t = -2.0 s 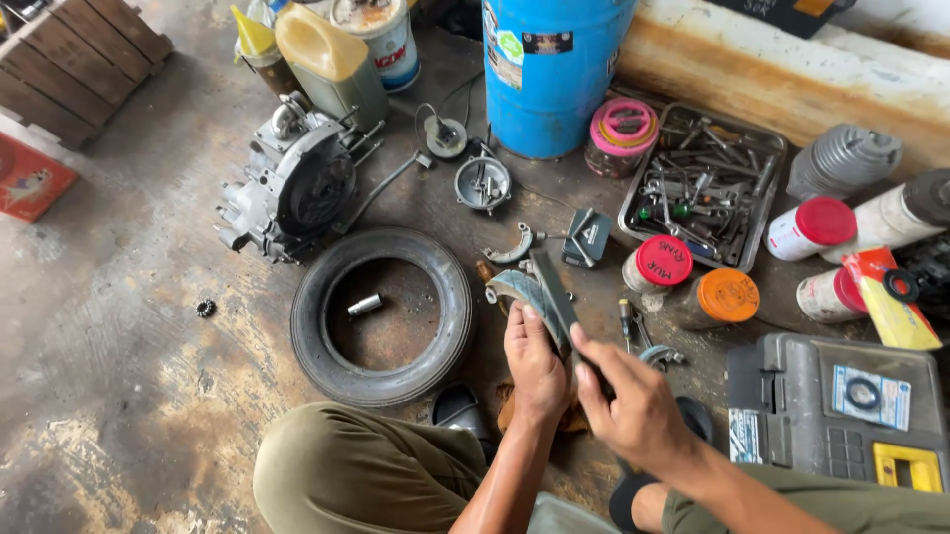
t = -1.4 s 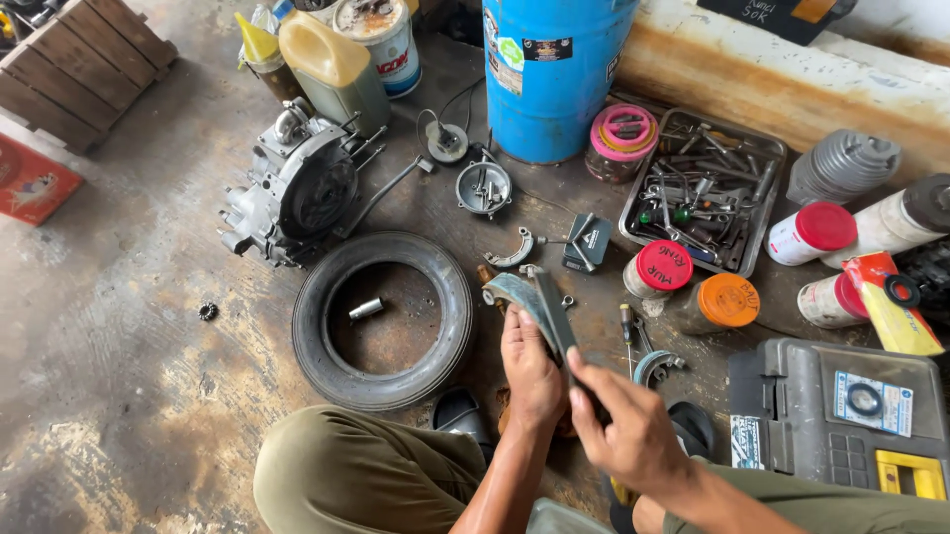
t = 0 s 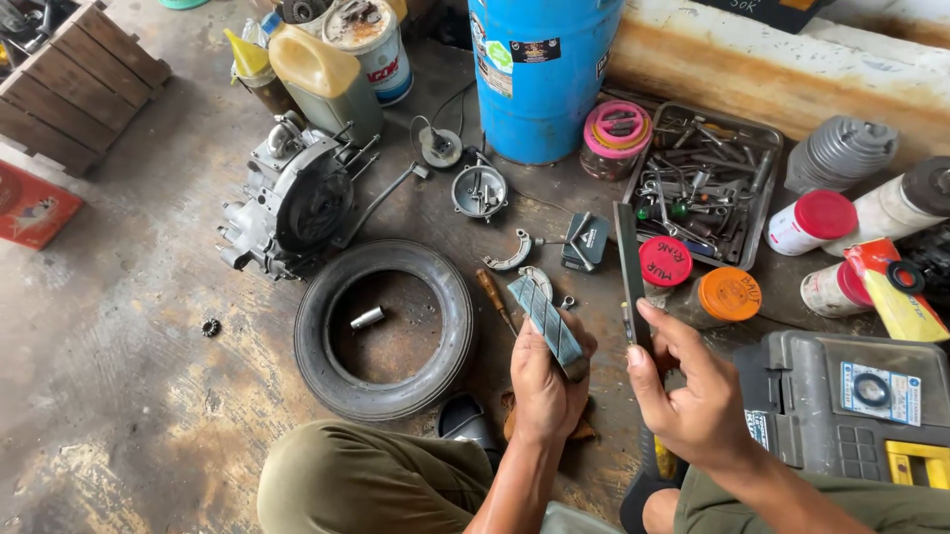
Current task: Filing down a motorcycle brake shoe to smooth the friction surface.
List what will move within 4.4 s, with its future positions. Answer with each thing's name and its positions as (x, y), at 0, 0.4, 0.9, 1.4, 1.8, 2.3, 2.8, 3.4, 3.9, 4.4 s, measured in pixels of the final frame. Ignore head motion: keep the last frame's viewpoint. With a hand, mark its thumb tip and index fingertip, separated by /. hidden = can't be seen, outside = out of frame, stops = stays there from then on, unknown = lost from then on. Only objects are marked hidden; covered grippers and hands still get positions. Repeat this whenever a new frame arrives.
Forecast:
brake shoe with grooved blue-gray lining: (546, 322) (547, 324) (543, 306) (528, 304) (535, 306) stops
flat metal file with black and yellow handle: (641, 326) (638, 341) (589, 344) (589, 370) (583, 356) (592, 355) (585, 357) (590, 372) (590, 343) (598, 370)
left hand: (543, 323)/(563, 320) (542, 320)/(565, 326) (552, 321)/(560, 312) (540, 317)/(545, 292) (552, 324)/(562, 311) (554, 327)/(558, 305) (550, 329)/(552, 304) (542, 326)/(549, 296) (560, 338)/(568, 307) (548, 327)/(559, 300)
right hand: (637, 358)/(645, 307) (633, 369)/(645, 309) (596, 375)/(585, 322) (594, 400)/(585, 353) (593, 383)/(586, 340) (595, 379)/(589, 338) (592, 381)/(584, 340) (597, 403)/(588, 357) (598, 376)/(589, 330) (604, 401)/(595, 354)

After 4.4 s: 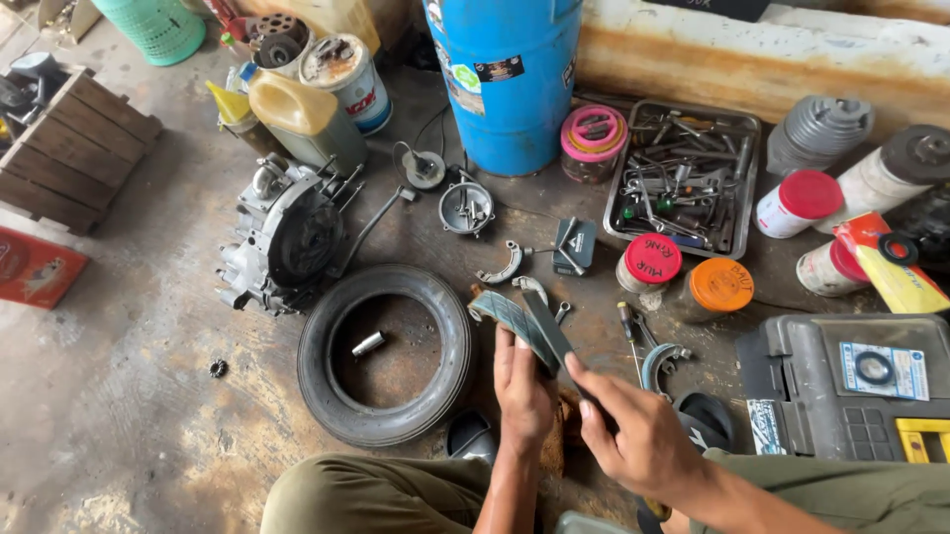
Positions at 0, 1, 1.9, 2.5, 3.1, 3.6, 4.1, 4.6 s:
brake shoe with grooved blue-gray lining: (514, 317) (526, 313) (531, 315) (523, 314) (533, 313) stops
flat metal file with black and yellow handle: (576, 378) (577, 362) (586, 369) (584, 380) (590, 371) (585, 362) stops
left hand: (527, 340)/(535, 312) (544, 343)/(550, 312) (557, 346)/(565, 336) (543, 340)/(551, 322) (557, 342)/(565, 334) (559, 347)/(566, 336) (559, 350)/(568, 334) (566, 350)/(576, 331)
right hand: (585, 409)/(571, 363) (584, 388)/(569, 341) (595, 395)/(579, 352) (592, 412)/(575, 368) (596, 401)/(581, 355) (592, 388)/(577, 345) (595, 392)/(580, 345) (600, 388)/(585, 343)

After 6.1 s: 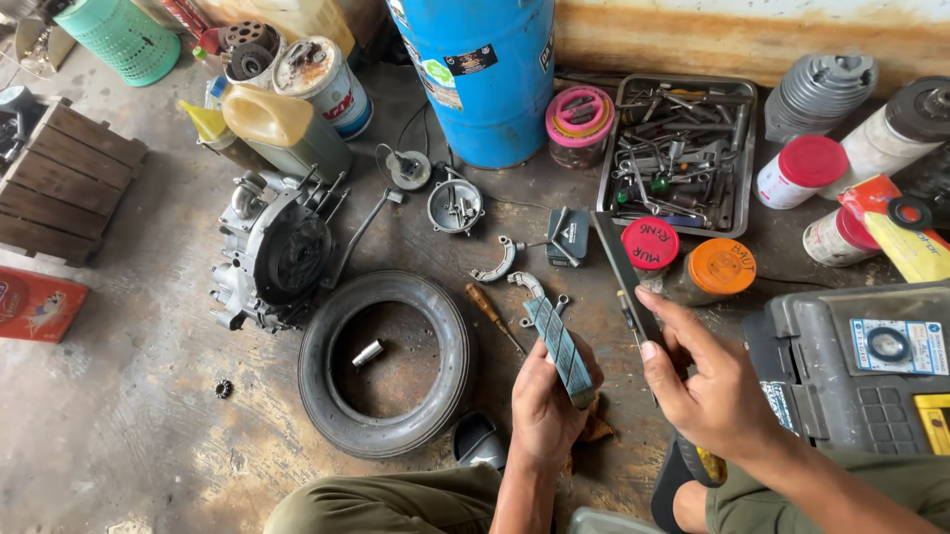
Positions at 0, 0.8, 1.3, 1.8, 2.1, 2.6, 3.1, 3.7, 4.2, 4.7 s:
brake shoe with grooved blue-gray lining: (558, 346) (530, 325) (527, 326) (518, 329) (520, 326) (511, 333) (506, 326) (517, 338) (521, 287) (532, 256)
flat metal file with black and yellow handle: (646, 329) (579, 377) (573, 370) (570, 374) (570, 370) (567, 389) (565, 385) (638, 298) (620, 244) (623, 221)
left hand: (557, 357)/(575, 346) (526, 331)/(543, 318) (526, 338)/(546, 325) (517, 338)/(538, 330) (527, 340)/(540, 331) (514, 342)/(540, 340) (508, 341)/(531, 329) (510, 344)/(527, 320) (497, 276)/(533, 284) (519, 253)/(537, 246)
right hand: (649, 357)/(641, 296) (593, 402)/(571, 355) (586, 390)/(564, 347) (580, 405)/(562, 358) (584, 397)/(561, 349) (583, 412)/(557, 368) (576, 413)/(554, 367) (646, 333)/(625, 267) (629, 276)/(615, 205) (629, 246)/(619, 210)

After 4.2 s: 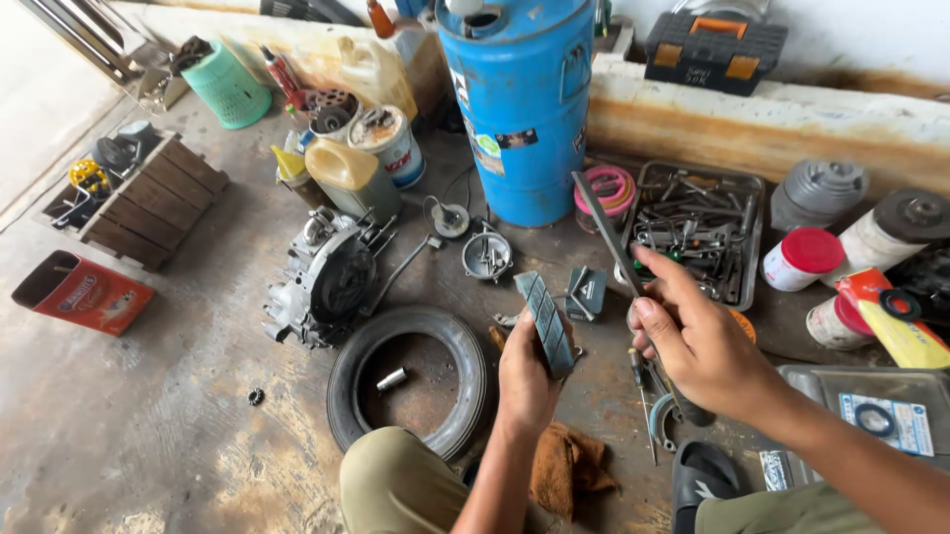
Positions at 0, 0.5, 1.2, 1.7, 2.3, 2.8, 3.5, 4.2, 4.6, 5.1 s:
brake shoe with grooved blue-gray lining: (546, 322) (558, 296) (570, 294) (576, 301) (578, 301) (566, 299) (559, 301) stops
flat metal file with black and yellow handle: (637, 288) (639, 271) (621, 298) (621, 320) (618, 311) (599, 321) (594, 338) (585, 322) (578, 315) (582, 324)
left hand: (526, 311)/(557, 320) (547, 292)/(562, 287) (564, 299)/(578, 292) (570, 310)/(577, 306) (577, 305)/(567, 265) (567, 300)/(567, 286) (560, 306)/(559, 273) (563, 312)/(567, 282) stops
right hand: (644, 315)/(633, 257) (643, 292)/(635, 262) (630, 337)/(621, 279) (623, 350)/(611, 298) (627, 345)/(620, 291) (602, 347)/(592, 298) (598, 368)/(588, 328) (589, 346)/(578, 303) (586, 339)/(574, 295) (585, 343)/(574, 304)

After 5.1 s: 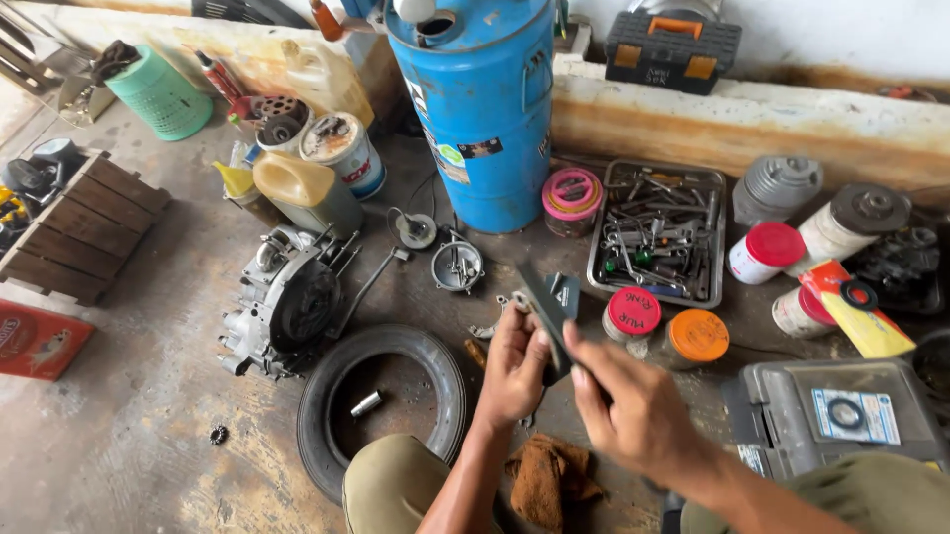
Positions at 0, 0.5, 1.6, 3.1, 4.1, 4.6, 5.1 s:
flat metal file with black and yellow handle: (573, 353) (581, 371) (641, 327) (573, 348) (570, 336) (575, 360) (578, 335)
left hand: (550, 334)/(552, 308) (546, 326)/(548, 303) (561, 340)/(565, 290) (537, 318)/(540, 291) (541, 317)/(550, 299) (538, 312)/(533, 283) (546, 328)/(533, 291)
right hand: (577, 372)/(564, 333) (583, 393)/(574, 350) (637, 354)/(636, 298) (577, 362)/(565, 331) (573, 360)/(565, 326) (577, 385)/(566, 347) (582, 363)/(574, 323)

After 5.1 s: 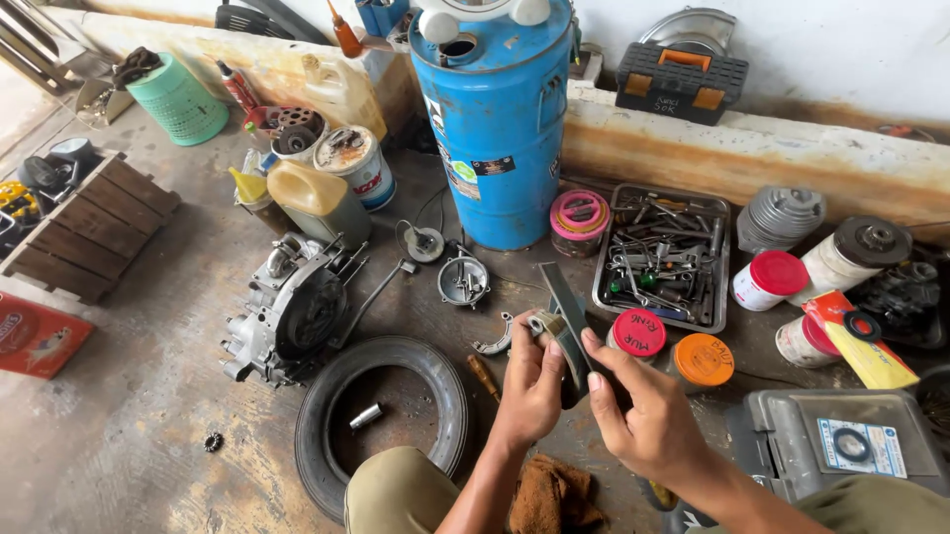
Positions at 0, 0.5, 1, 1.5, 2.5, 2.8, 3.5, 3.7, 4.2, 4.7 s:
flat metal file with black and yellow handle: (591, 356) (585, 378) (592, 372) (594, 364) (585, 352) (582, 355) (585, 389) (584, 368) (638, 349) (608, 362)
left hand: (557, 348)/(545, 310) (553, 343)/(529, 303) (564, 354)/(543, 312) (568, 359)/(549, 326) (568, 349)/(562, 308) (567, 350)/(559, 299) (551, 340)/(538, 291) (554, 344)/(556, 306) (557, 345)/(556, 300) (561, 347)/(568, 307)
right hand: (595, 384)/(588, 344) (589, 407)/(577, 367) (590, 400)/(583, 363) (592, 391)/(589, 352) (591, 380)/(581, 333) (588, 383)/(579, 339) (588, 411)/(580, 379) (589, 390)/(580, 348) (631, 369)/(633, 320) (609, 393)/(571, 350)

